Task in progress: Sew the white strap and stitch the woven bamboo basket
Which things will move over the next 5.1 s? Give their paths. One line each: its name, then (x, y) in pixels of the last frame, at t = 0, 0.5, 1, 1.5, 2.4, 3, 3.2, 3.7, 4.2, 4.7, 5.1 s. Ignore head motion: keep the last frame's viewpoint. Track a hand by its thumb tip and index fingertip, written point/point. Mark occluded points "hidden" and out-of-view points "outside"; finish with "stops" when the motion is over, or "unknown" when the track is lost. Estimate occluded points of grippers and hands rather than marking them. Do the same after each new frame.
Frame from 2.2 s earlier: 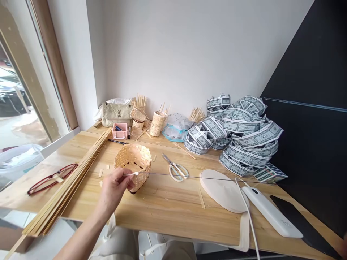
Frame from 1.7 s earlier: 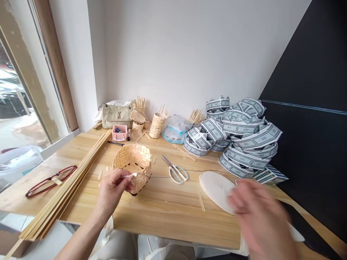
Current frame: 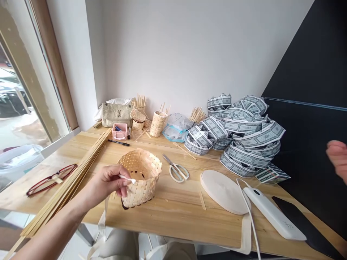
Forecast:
woven bamboo basket with dark stitching: (140, 177) (145, 188) (155, 187) (153, 188) (154, 194) (160, 185) (156, 178) (154, 176) (154, 176) (153, 206) (159, 214)
white fabric strap: (128, 179) (132, 184) (148, 193) (152, 198) (152, 201) (155, 221) (152, 214) (149, 213) (149, 212) (152, 207) (154, 213)
needle with dark thread: hidden hidden (172, 199) hidden hidden (183, 188) (178, 197) (155, 211) (154, 211) hidden hidden
left hand: (134, 179)/(128, 184) (138, 186)/(131, 188) (155, 195)/(146, 198) (161, 201)/(151, 200) (157, 201)/(152, 207) (138, 215)/(153, 216) (131, 211)/(150, 209) (131, 215)/(145, 210) (131, 214)/(146, 211) (152, 203)/(153, 208) (158, 209)/(155, 217)

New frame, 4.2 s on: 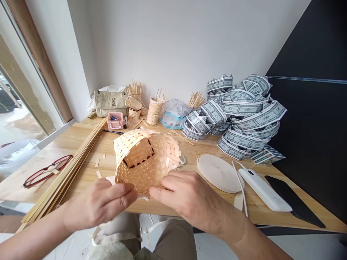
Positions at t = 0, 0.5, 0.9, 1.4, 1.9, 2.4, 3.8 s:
woven bamboo basket with dark stitching: (146, 161) (145, 189) (151, 197) (154, 197) (152, 190) (147, 166) (144, 146)
white fabric strap: (142, 196) (144, 190) (145, 196) (148, 197) (150, 186) (149, 170) (143, 162)
left hand: (123, 198)/(139, 195) (143, 187)/(146, 191) (148, 192)/(147, 199) (150, 191)/(149, 201) (152, 184)/(151, 189) (150, 169)/(148, 177) (139, 163)/(149, 163)
right hand: (160, 191)/(160, 197) (158, 180)/(158, 191) (156, 187)/(155, 196) (152, 192)/(154, 204) (155, 182)/(157, 191) (152, 175)/(139, 150) (143, 171)/(144, 176)

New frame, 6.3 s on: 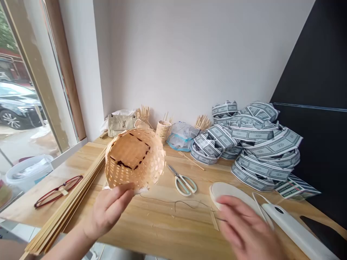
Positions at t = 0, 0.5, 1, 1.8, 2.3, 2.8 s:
woven bamboo basket with dark stitching: (134, 160) (148, 169) (148, 172) (160, 183) stops
white fabric strap: (141, 191) (152, 205) (148, 208) (152, 223) (151, 218) (151, 219)
needle with dark thread: (191, 205) (146, 220) (160, 228) (163, 226) (161, 227) (158, 225)
left hand: (125, 197)/(133, 193) (130, 212)/(143, 208) (129, 213)/(140, 212) (136, 221)/(145, 224) (134, 218)/(140, 219) (137, 218)/(143, 222)
right hand: (209, 205)/(205, 199) (150, 230)/(149, 248) (173, 236)/(171, 218) (195, 231)/(178, 232) (182, 238)/(172, 245) (172, 232)/(166, 245)

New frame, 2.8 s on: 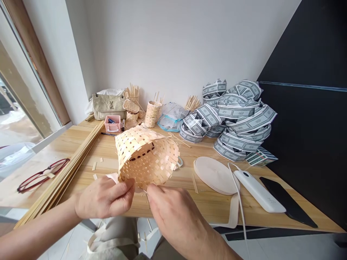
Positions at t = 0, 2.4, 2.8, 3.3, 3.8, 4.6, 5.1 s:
woven bamboo basket with dark stitching: (146, 157) (119, 139) (133, 146) (125, 146) (136, 149) (143, 149) (140, 152)
white fabric strap: (139, 190) (118, 173) (127, 181) (124, 174) (125, 160) (135, 159) (130, 158)
needle with dark thread: (146, 194) hidden (135, 184) (142, 185) (134, 179) (134, 178) (134, 185)
left hand: (125, 190)/(131, 193) (99, 178)/(111, 175) (112, 182)/(120, 184) (111, 178)/(119, 176) (127, 162)/(128, 162) (134, 158)/(134, 163) (131, 159)/(130, 159)

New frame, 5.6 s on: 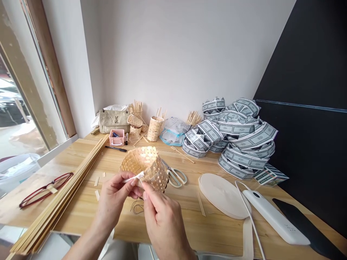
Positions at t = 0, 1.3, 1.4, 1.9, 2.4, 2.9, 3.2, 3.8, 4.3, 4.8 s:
woven bamboo basket with dark stitching: (144, 169) (138, 163) (142, 166) (144, 166) (142, 169) (131, 165) (121, 163) (126, 165) (129, 167) (114, 159)
white fabric strap: (136, 177) (150, 193) (154, 195) (154, 194) (145, 200) (133, 197) (124, 191) (96, 191) (100, 191) (116, 183)
needle with dark thread: (138, 204) (145, 214) (148, 214) (146, 215) (142, 211) stops
white-handled scissors: (176, 176) (176, 176) (176, 176) (176, 176) (176, 176) (171, 174) (190, 177) (157, 216) (158, 214) (183, 182)
left hand: (137, 179)/(136, 181) (138, 198)/(148, 194) (141, 200)/(151, 196) (143, 200)/(150, 194) (125, 208)/(140, 199) (112, 205)/(130, 195) (110, 196)/(119, 191) (109, 206)/(122, 199) (112, 205)/(124, 198) (108, 185)/(113, 184)
right hand: (150, 193)/(139, 181) (152, 200)/(147, 212) (153, 198)/(149, 210) (152, 195)/(149, 205) (183, 185)/(178, 185) (171, 172)/(173, 170) (186, 179)/(183, 169) (167, 217)/(155, 209) (165, 213)/(153, 209) (185, 181)/(183, 180)

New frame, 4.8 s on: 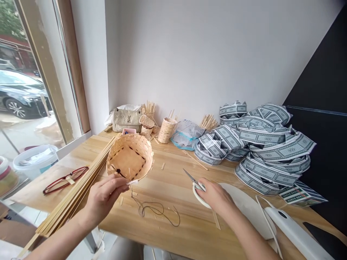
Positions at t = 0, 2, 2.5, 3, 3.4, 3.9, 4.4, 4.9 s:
woven bamboo basket with dark stitching: (130, 158) (140, 162) (147, 165) (176, 201) (175, 202) (179, 204) (179, 188) (175, 187)
white fabric strap: (132, 182) (137, 171) (143, 179) (172, 203) (172, 206) (179, 211) (180, 230) (173, 230)
needle with dark thread: (155, 210) hidden hidden (212, 234) hidden hidden hidden hidden
white-handled scissors: (197, 188) (209, 195) stops
left hand: (124, 183)/(129, 183) (136, 170)/(138, 173) (141, 177)/(141, 182) (176, 205)/(168, 201) (178, 209)/(171, 210) (176, 209)/(180, 216) (155, 225)/(177, 225) (149, 225)/(170, 226)

